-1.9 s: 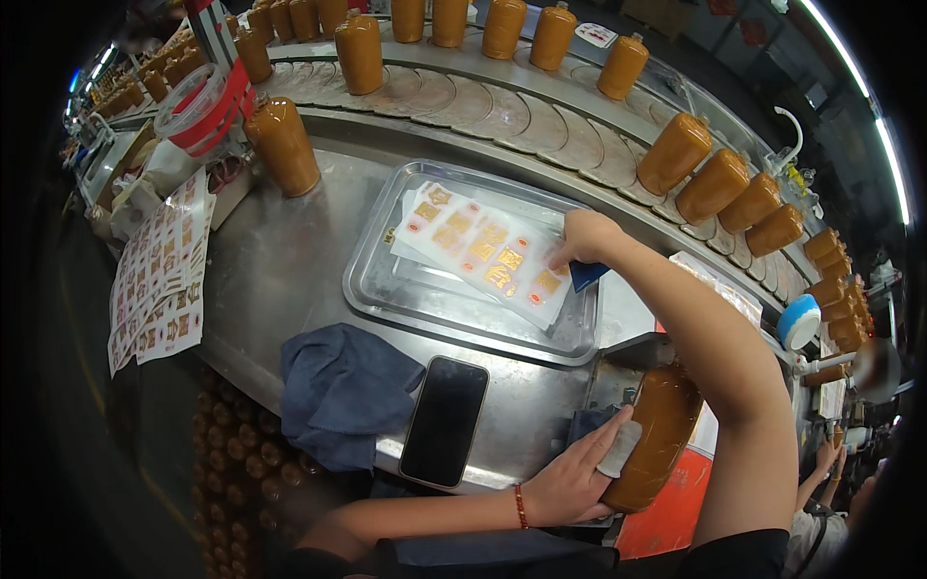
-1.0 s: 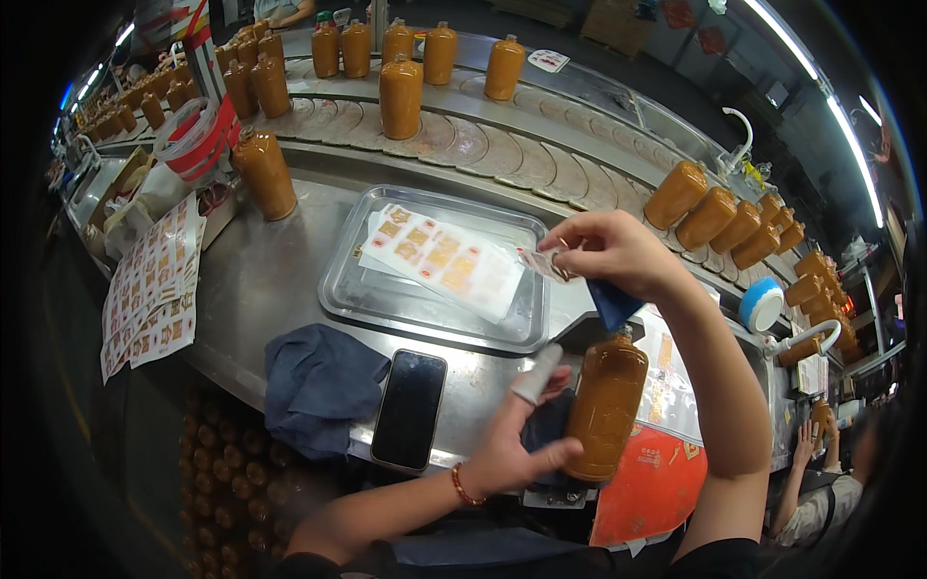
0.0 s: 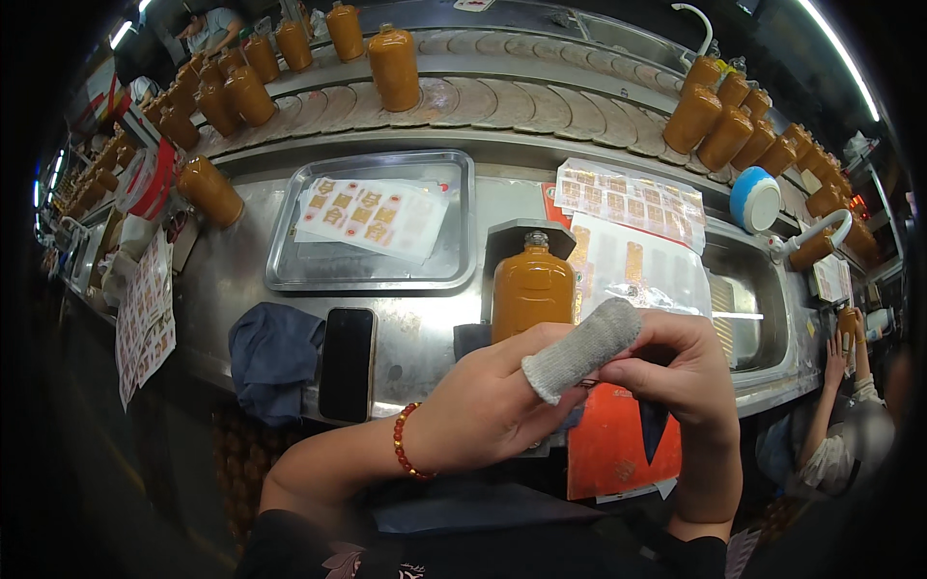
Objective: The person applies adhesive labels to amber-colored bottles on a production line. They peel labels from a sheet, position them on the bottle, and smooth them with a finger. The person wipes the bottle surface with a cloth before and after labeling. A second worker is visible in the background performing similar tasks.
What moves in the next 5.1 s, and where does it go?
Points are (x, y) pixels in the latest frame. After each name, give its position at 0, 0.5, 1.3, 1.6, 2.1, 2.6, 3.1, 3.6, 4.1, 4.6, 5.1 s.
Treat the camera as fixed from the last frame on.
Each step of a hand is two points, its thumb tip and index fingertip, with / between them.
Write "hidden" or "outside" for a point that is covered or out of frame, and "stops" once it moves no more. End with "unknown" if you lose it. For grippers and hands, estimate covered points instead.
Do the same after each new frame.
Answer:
amber ceramic bottle: (532, 314) (536, 331) (534, 329) stops
dark blue plastic scraper: (653, 428) (629, 395) (593, 347) (592, 349) (591, 348) (587, 349) (604, 341) (600, 347) (598, 350) (610, 265) (574, 260)
gold character label with red logo: (587, 381) (585, 406) (551, 325) (550, 325) (549, 325) (549, 325) (546, 323) (540, 327) (540, 331) stops
left hand: (577, 404)/(597, 346) (542, 415)/(507, 299) (557, 367)/(509, 290) (555, 371)/(513, 296) (558, 371)/(509, 288) (557, 372)/(510, 293) (529, 319)/(489, 240) (534, 289)/(515, 233) (536, 291)/(514, 232) (545, 310)/(515, 238) (543, 316)/(516, 244)
right hand: (601, 378)/(598, 354) (602, 400)/(604, 379) (557, 299)/(557, 289) (555, 299)/(554, 288) (553, 298)/(553, 289) (551, 297)/(550, 287) (565, 274)/(568, 242) (555, 288)/(554, 254) (550, 293)/(548, 265) (616, 244)/(599, 225) (568, 272)/(559, 247)

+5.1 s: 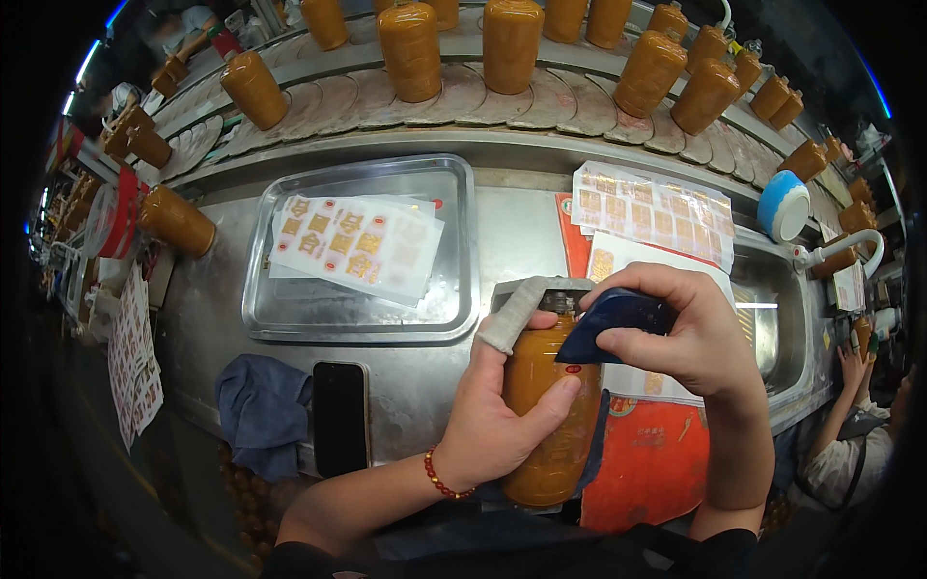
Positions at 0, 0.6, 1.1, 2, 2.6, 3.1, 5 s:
dark blue plastic scraper: (611, 327) (610, 341) (605, 418) (602, 469) (598, 476) (605, 467) (621, 428)
gold character label with red logo: (566, 414) (564, 415) (561, 406) (557, 387) (566, 387) (563, 387) (572, 391)
left hand: (567, 387)/(535, 295) (567, 392)/(528, 298) (528, 423)/(486, 329) (560, 444)/(511, 347) (557, 433)/(528, 365) (557, 437)/(522, 366) (546, 377)/(521, 309)
right hand: (603, 346)/(592, 307) (608, 340)/(602, 306) (612, 413)/(622, 392) (579, 419)/(597, 418) (565, 438)/(587, 357) (586, 423)/(582, 357) (598, 378)/(589, 324)

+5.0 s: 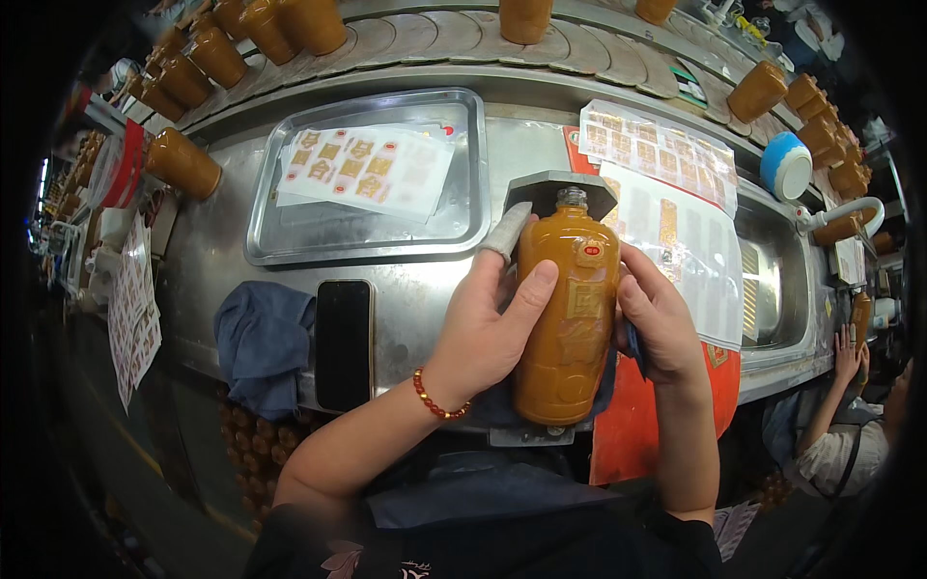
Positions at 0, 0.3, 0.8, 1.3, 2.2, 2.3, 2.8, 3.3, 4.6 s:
dark blue plastic scraper: (634, 345) (626, 389) (622, 391) (629, 380) (634, 266) (595, 317) (576, 351) (543, 406) (596, 298)
left hand: (559, 276)/(531, 219) (569, 343)/(519, 233) (571, 344)/(520, 242) (574, 315)/(522, 222) (581, 338)/(518, 223) (586, 372)/(517, 229) (573, 412)/(526, 272) (570, 420)/(519, 272) (560, 405)/(544, 288)
right hand: (610, 284)/(597, 242) (594, 344)/(607, 256) (587, 347)/(606, 256) (592, 329)/(604, 248) (629, 282)/(625, 245) (600, 352)/(581, 333) (599, 378)/(567, 360) (578, 411)/(544, 392) (584, 312)/(578, 290)

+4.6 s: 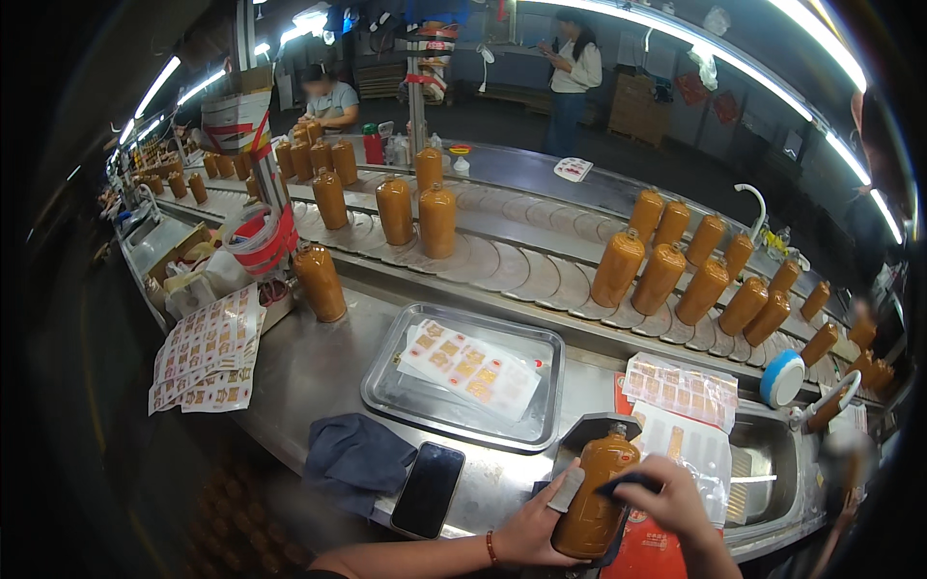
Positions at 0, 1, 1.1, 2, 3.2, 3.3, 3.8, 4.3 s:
dark blue plastic scraper: (626, 486) (669, 501) (638, 519) (629, 492) (628, 493) (657, 452) (593, 536) (617, 513)
left hand: (588, 554)/(594, 479) (580, 562)/(583, 465) (579, 564)/(584, 465) (590, 560)/(592, 460) (592, 563)/(591, 457) (593, 561)/(589, 457) (595, 557)/(591, 462) (584, 560)/(583, 457)
right hand: (617, 494)/(616, 481) (664, 492)/(667, 488) (638, 509)/(646, 499) (641, 504)/(635, 484) (632, 498)/(625, 478) (650, 460)/(652, 442) (614, 543)/(596, 525) (610, 522)/(610, 503)

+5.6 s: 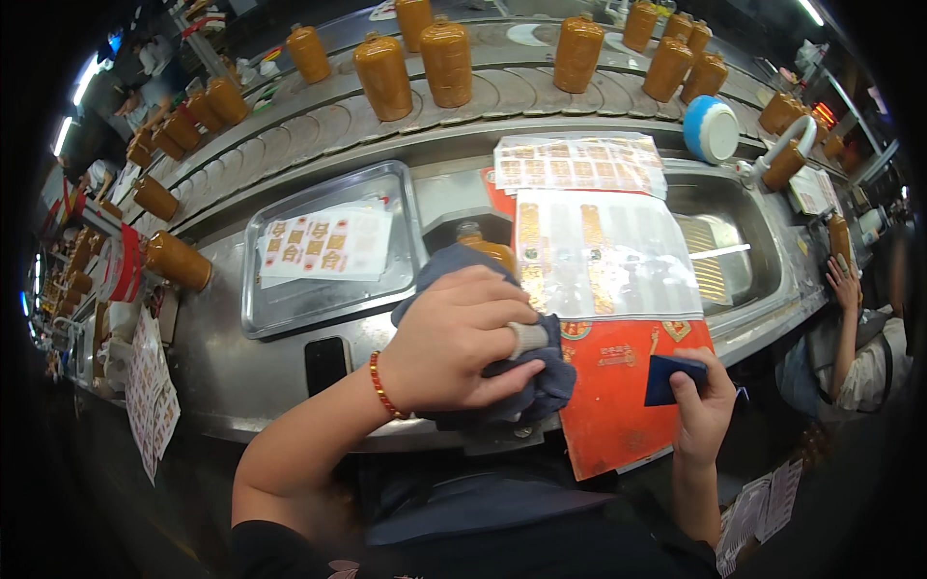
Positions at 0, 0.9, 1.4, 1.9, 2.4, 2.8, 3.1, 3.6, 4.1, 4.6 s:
dark blue plastic scraper: (674, 379) (654, 234) (671, 228) (666, 217) (654, 299) (608, 446) (583, 428) (584, 418) (581, 414) (573, 409)
crumpled blue-grey wiping cloth: (492, 340) (245, 410) (241, 417) stops
long gold strip label with green emblem: (594, 255) (608, 252) (622, 251) (629, 218) (546, 438) (497, 413) (487, 386) (491, 381) stops
left hand: (530, 364)/(513, 349) (234, 393)/(210, 380) (379, 434)/(360, 403) (416, 440)/(404, 412) (521, 479)/(518, 384) (474, 422)/(478, 380) (460, 394)/(457, 354) (460, 387)/(452, 351) (460, 387)/(451, 350) (463, 388)/(441, 334)
right hand: (671, 373)/(678, 350) (622, 217)/(648, 203) (635, 215)/(661, 199) (649, 187)/(658, 189) (609, 422)/(608, 407) (585, 399)/(579, 393) (566, 377)/(562, 372) (563, 366)/(561, 362) (562, 360)/(557, 357) (553, 356)/(550, 348)

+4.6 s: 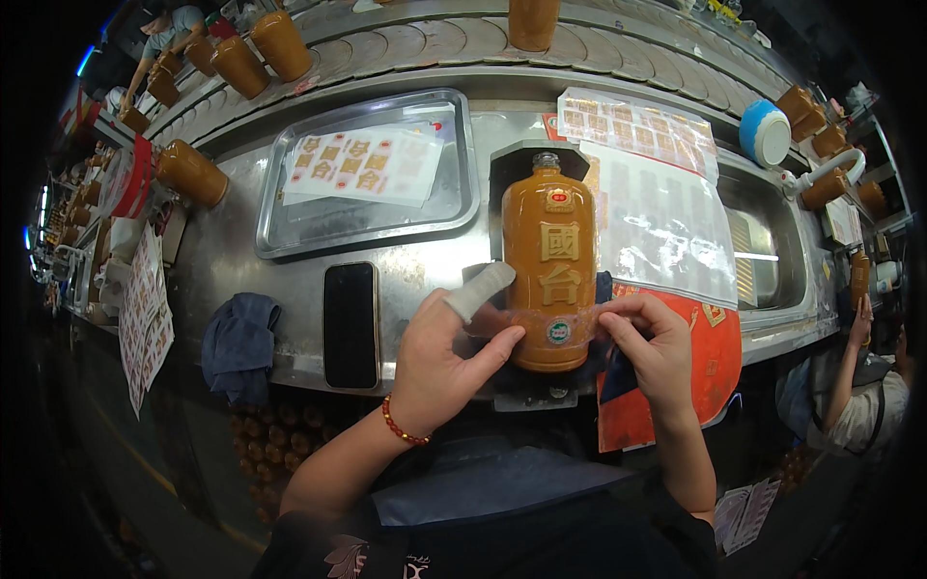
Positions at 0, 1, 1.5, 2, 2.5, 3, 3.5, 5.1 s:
dark blue plastic scraper: (617, 376) (608, 384) (615, 375) (611, 374) (617, 387) (608, 396) (614, 385) (592, 380)
long gold strip label with green emblem: (558, 331) (562, 334) (559, 331) (555, 332) (559, 331) (560, 333) (536, 337) (525, 331)
left hand: (512, 337)/(499, 274) (520, 312)/(502, 263) (515, 309)/(497, 257) (516, 313)/(494, 256) (522, 327)/(499, 260) (533, 345)/(497, 261) (549, 378)/(508, 244) (563, 311)/(520, 240)
right hand: (606, 318)/(602, 309) (582, 329)/(589, 273) (590, 324)/(586, 277) (587, 320)/(581, 278) (587, 338)/(590, 278) (577, 347)/(587, 283) (592, 323)/(585, 291) (572, 315)/(570, 283)

